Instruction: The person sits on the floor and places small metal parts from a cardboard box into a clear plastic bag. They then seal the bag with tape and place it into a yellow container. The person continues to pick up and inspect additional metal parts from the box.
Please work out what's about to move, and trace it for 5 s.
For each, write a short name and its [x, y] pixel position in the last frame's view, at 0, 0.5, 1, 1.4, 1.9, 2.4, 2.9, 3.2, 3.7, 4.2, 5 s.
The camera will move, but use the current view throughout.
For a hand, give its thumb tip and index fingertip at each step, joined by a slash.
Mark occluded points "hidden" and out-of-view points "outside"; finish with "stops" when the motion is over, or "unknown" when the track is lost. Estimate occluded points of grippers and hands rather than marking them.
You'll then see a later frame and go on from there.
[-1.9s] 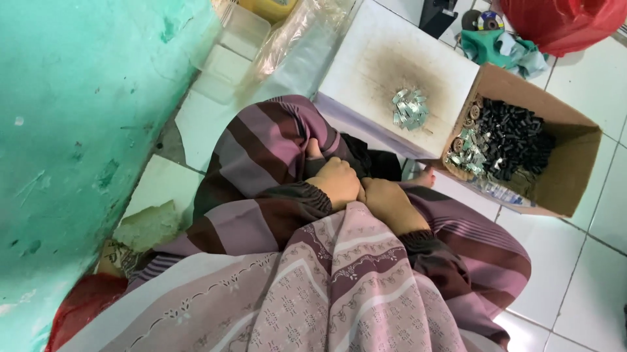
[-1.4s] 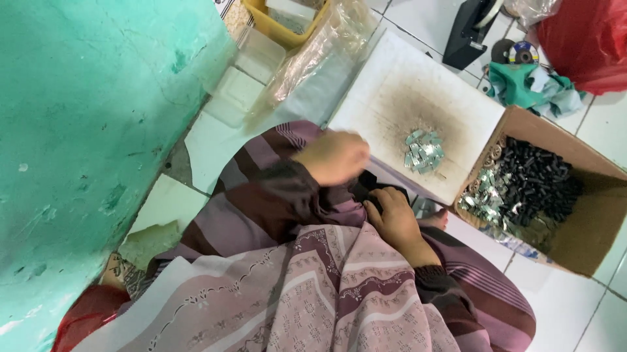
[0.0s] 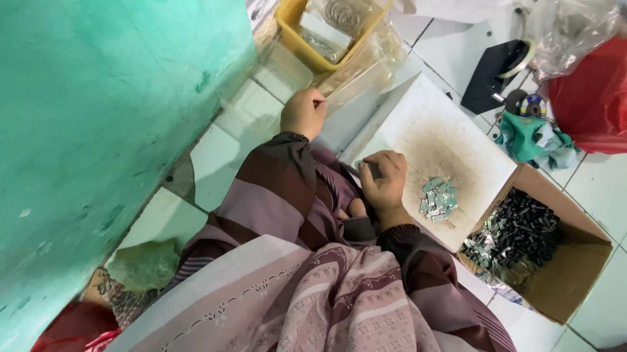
clear plastic bag: [361, 74] [362, 85] [450, 241] [475, 258] [477, 255] [461, 276] [417, 238] [423, 244] [442, 260] [474, 261] [455, 319]
left hand: [323, 104]/[324, 101] [328, 121]/[320, 124] [428, 243]/[414, 237] [470, 270]/[454, 259] [427, 279]/[433, 253] [438, 290]/[440, 271] [419, 250]/[412, 236] [419, 258]/[418, 242] [411, 248]/[411, 241] [404, 225]/[399, 222] [452, 306]/[477, 309]
right hand: [361, 161]/[364, 161] [376, 208]/[370, 211] [448, 263]/[443, 258] [444, 281]/[447, 279] [467, 282]/[471, 283] [456, 283]/[460, 283] [402, 299]/[414, 276] [443, 302]/[454, 292] [451, 294]/[456, 293] [507, 290]/[506, 301] [437, 305]/[446, 305]

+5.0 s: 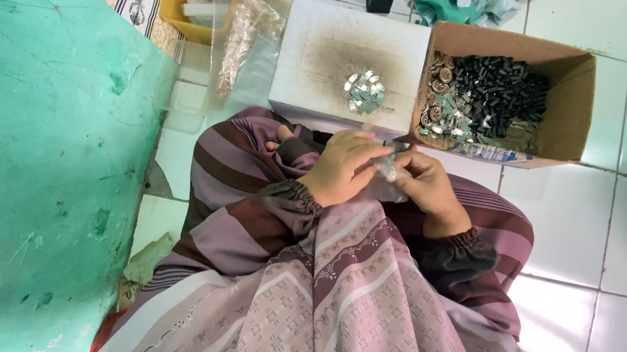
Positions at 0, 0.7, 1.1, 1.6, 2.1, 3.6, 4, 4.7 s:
clear plastic bag: [386, 171] [374, 166] [368, 169] [371, 172] [363, 165] [366, 148] [355, 136] [301, 84]
left hand: [377, 161]/[391, 147] [363, 153]/[363, 150] [356, 158]/[356, 154] [354, 183]/[378, 171] [347, 161]/[341, 167] [361, 146]/[361, 145] [338, 130]/[351, 122] [268, 80]/[287, 67]
right hand: [384, 178]/[392, 174] [380, 170]/[389, 150] [385, 174]/[388, 172] [395, 181]/[376, 179] [360, 189]/[358, 187] [367, 161]/[366, 145] [394, 111]/[396, 97] [388, 108]/[391, 105]

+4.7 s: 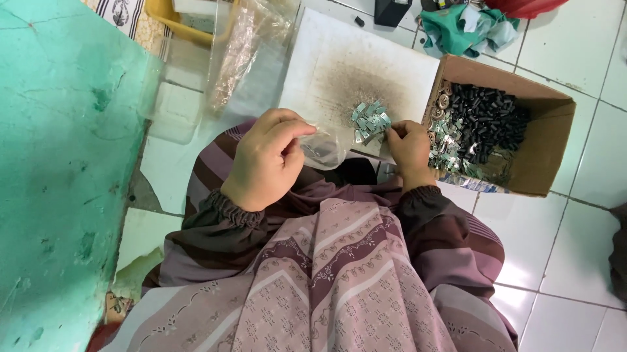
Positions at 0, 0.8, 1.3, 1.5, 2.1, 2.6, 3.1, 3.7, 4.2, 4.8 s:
clear plastic bag: [325, 147] [363, 145] [362, 149] [358, 149] [356, 149] [361, 150] [340, 126] [336, 127] [346, 136] [350, 138]
small silver metal clip: hidden hidden hidden [383, 131] [383, 135] [369, 136] hidden hidden hidden hidden
left hand: [289, 136]/[313, 130] [342, 130]/[365, 116] [341, 134]/[367, 120] [337, 139]/[364, 123] [334, 141]/[360, 125] [342, 135]/[367, 120] [302, 119]/[339, 96] [301, 122]/[334, 98] [310, 130]/[345, 107] [316, 131]/[348, 110]
right hand: [387, 131]/[390, 128] [384, 143]/[394, 139] [391, 133]/[390, 126] [387, 137]/[386, 127] [387, 139]/[389, 136] [383, 136]/[369, 134] [383, 123]/[387, 114] [383, 123]/[386, 118] [381, 125]/[385, 118] [389, 129]/[393, 119]

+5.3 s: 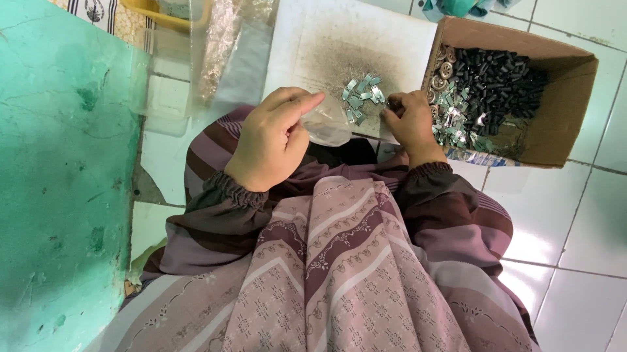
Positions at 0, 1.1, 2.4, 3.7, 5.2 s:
clear plastic bag: [327, 122] [345, 130] [338, 100] [336, 132] [319, 116]
small bunch of silver metal clips: [388, 105] [344, 131] hidden hidden hidden
small silver metal clip: hidden hidden [372, 97] [331, 115] hidden
left hand: [291, 120]/[322, 93] [324, 118]/[352, 97] [299, 96]/[330, 68] [313, 122]/[338, 98] [286, 113]/[311, 90]
right hand: [384, 112]/[392, 97] [361, 131]/[346, 128] [385, 99]/[383, 96] [346, 112]/[343, 120] [373, 105]/[374, 105]

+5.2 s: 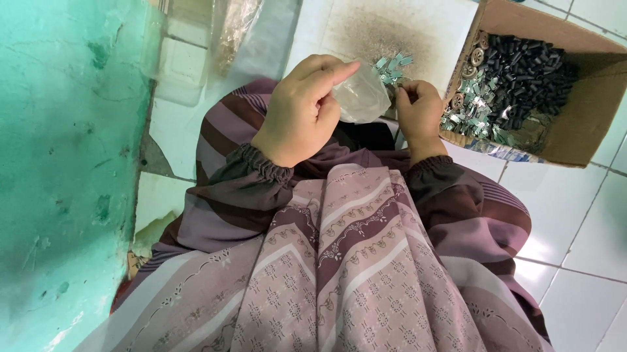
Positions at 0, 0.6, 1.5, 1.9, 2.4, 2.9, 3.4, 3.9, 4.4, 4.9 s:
clear plastic bag: [361, 94] [365, 105] [358, 111] [363, 118] [377, 107] [361, 103] [369, 98] [378, 102] [368, 108] [365, 114]
small bunch of silver metal clips: [397, 86] [394, 89] [411, 79] hidden hidden hidden hidden hidden hidden hidden
left hand: [324, 88]/[357, 63] [326, 99]/[362, 75] [321, 105]/[359, 80] [334, 103]/[370, 81] [343, 92]/[378, 65] [324, 98]/[366, 70] [330, 94]/[368, 67] [337, 95]/[378, 71] [331, 100]/[371, 74] [326, 104]/[366, 79]
right hand: [400, 89]/[401, 90] [393, 94]/[398, 86] [418, 81]/[422, 77] [387, 103]/[384, 103] [420, 88]/[423, 81] [411, 78]/[415, 76] [408, 96]/[414, 82] [405, 92]/[406, 79] [403, 87]/[403, 77] [401, 82]/[403, 76]

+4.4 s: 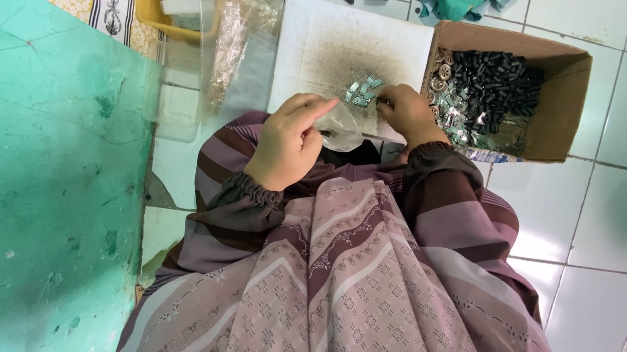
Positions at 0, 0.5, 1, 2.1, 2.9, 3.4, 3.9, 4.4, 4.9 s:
clear plastic bag: [339, 127] [337, 132] [335, 130] [336, 147] [338, 112] [333, 104] [340, 113] [342, 136] [363, 149]
small silver metal clip: hidden hidden hidden hidden hidden hidden [374, 95] [382, 104] [393, 116]
left hand: [306, 123]/[337, 98] [303, 127]/[333, 102] [302, 129]/[332, 104] [338, 133]/[344, 115] [310, 107]/[331, 83] [305, 96]/[328, 70] [310, 107]/[331, 82] [310, 127]/[335, 104] [331, 137]/[358, 118]
right hand: [381, 106]/[380, 97] [379, 101]/[380, 96] [379, 100]/[379, 99] [341, 166]/[343, 173] [412, 89]/[410, 82] [379, 89]/[368, 82] [383, 92]/[382, 96] [387, 106]/[387, 103] [395, 117]/[391, 113]

